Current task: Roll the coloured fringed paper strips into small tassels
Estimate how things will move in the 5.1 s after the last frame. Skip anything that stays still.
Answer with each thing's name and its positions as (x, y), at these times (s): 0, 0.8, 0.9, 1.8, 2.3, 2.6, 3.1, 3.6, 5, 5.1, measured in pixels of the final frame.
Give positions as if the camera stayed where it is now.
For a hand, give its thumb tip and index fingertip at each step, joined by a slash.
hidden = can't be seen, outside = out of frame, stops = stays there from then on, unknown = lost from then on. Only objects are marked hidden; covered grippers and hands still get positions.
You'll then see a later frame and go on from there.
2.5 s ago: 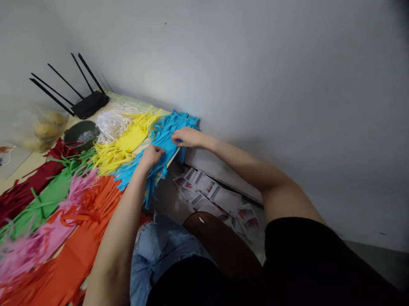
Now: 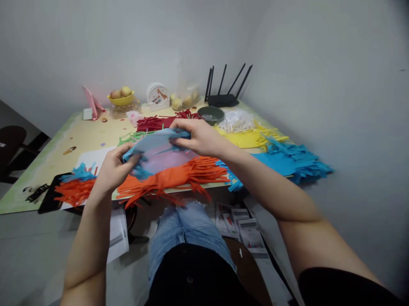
blue fringed paper sheet: (157, 149) (174, 152) (176, 154) (184, 163) (176, 161) (176, 162) (182, 167) (178, 162) (176, 167) (176, 167)
left hand: (145, 155)/(145, 155) (157, 153)/(155, 148) unknown
right hand: (173, 142)/(171, 140) (193, 143)/(188, 141) (194, 144)/(189, 142) (189, 164)/(185, 152) (192, 157)/(188, 156) (199, 161)/(193, 165) (193, 167)/(190, 166) (196, 159)/(186, 158) (192, 169)/(186, 169) (192, 171)/(187, 170)

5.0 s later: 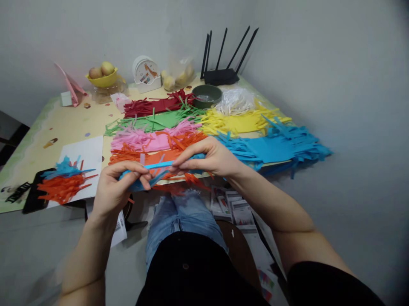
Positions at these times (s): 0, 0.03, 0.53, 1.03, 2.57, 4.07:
blue fringed paper sheet: (160, 166) (160, 166) (164, 175) (158, 169) (145, 146) (155, 164)
left hand: (143, 171)/(147, 173) (143, 172)/(146, 175) (159, 177)/(161, 177) (147, 170)/(157, 164) (133, 133)/(134, 144) (147, 145)/(146, 153)
right hand: (179, 169)/(172, 168) (178, 170)/(173, 169) (180, 179)/(170, 183) (159, 172)/(157, 173) (198, 99)/(200, 95) (148, 147)/(145, 150)

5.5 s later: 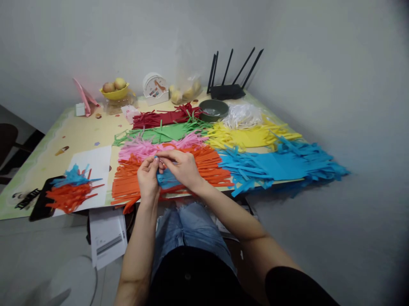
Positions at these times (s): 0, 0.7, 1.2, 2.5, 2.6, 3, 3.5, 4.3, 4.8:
blue fringed paper sheet: (166, 177) (167, 186) (168, 188) (164, 179) (164, 179) (165, 187) (155, 192) (67, 178) (73, 175)
left hand: (162, 158)/(158, 160) (162, 157)/(158, 170) (159, 157)/(157, 171) (155, 169)/(151, 169) (154, 169)/(150, 169) (154, 178)/(149, 175) (142, 184)/(139, 184) (112, 145)/(113, 149) (170, 123)/(170, 122)
right hand: (162, 158)/(154, 157) (163, 165)/(156, 163) (161, 164)/(157, 165) (152, 166)/(153, 166) (152, 166)/(153, 166) (153, 178)/(152, 180) (142, 173)/(143, 174) (176, 121)/(176, 121) (180, 119)/(178, 119)

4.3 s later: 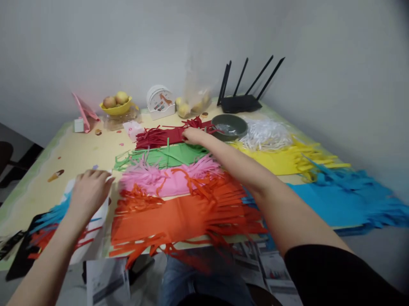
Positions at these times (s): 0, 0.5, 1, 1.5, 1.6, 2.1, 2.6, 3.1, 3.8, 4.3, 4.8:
blue fringed paper sheet: (59, 212) (67, 207) stops
dark red fringed paper sheet: (171, 135) (179, 131) (181, 130) (181, 130) (181, 130) (168, 121) (95, 96) (149, 197) (190, 286) outside (197, 304)
left hand: (111, 179)/(112, 180) (179, 141)/(178, 139) (179, 135)/(176, 138) (175, 136)/(175, 136) (175, 134)/(176, 133) (151, 114)/(151, 110) (53, 71)/(45, 59) (135, 200)/(137, 194) (143, 261)/(149, 245) (156, 303)/(149, 285) outside/(176, 259)
right hand: (186, 140)/(185, 139) (190, 137)/(187, 137) (189, 138)/(188, 136) (188, 132)/(187, 133) (184, 131)/(183, 130) (177, 128)/(179, 125) (180, 129)/(183, 132) (160, 181)/(146, 173) (239, 256)/(226, 258) (253, 262)/(235, 269) (218, 277)/(224, 268)

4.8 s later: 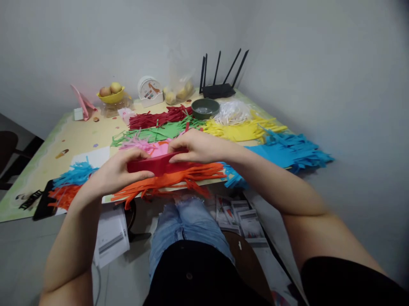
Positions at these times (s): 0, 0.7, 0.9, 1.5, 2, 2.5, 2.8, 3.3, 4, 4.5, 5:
dark red fringed paper sheet: (157, 164) (161, 169) (164, 173) (162, 161) (161, 165) (161, 164) (166, 163) (161, 166) (160, 173) (160, 166) (161, 168)
left hand: (155, 171)/(151, 163) (155, 170)/(144, 172) (162, 176)/(160, 164) (151, 165)/(139, 165) (138, 172)/(142, 174) (152, 171)/(142, 170) (158, 170)/(157, 176) (151, 174)/(144, 172) (156, 178)/(155, 171) (142, 172)/(149, 165) (148, 172)/(136, 185)
right hand: (170, 161)/(177, 163) (170, 164)/(171, 163) (171, 164)/(173, 166) (176, 154)/(177, 152) (184, 159)/(180, 162) (178, 162)/(174, 158) (182, 160)/(168, 154) (178, 160)/(175, 158) (172, 168)/(172, 171) (178, 162)/(170, 165) (175, 166)/(168, 162)

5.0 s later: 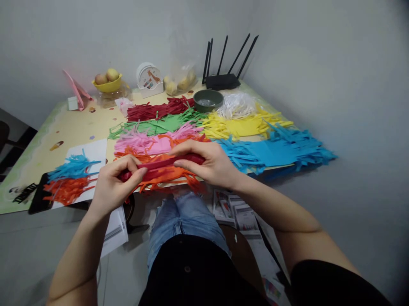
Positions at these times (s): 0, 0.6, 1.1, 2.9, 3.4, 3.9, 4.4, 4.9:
dark red fringed paper sheet: (160, 165) (162, 160) (163, 168) (162, 164) (154, 147) (150, 148) (151, 138) (147, 150)
left hand: (146, 169)/(132, 183) (147, 167)/(150, 162) (147, 177)/(152, 181) (155, 150)/(153, 159) (141, 138)/(139, 147) (140, 141)/(138, 146) (144, 126)/(141, 128) (140, 136)/(139, 137)
right hand: (175, 163)/(167, 158) (178, 162)/(167, 160) (185, 169)/(176, 175) (152, 149)/(150, 150) (188, 81)/(190, 79) (197, 102)/(201, 98) (172, 92)/(171, 94) (138, 131)/(142, 132)

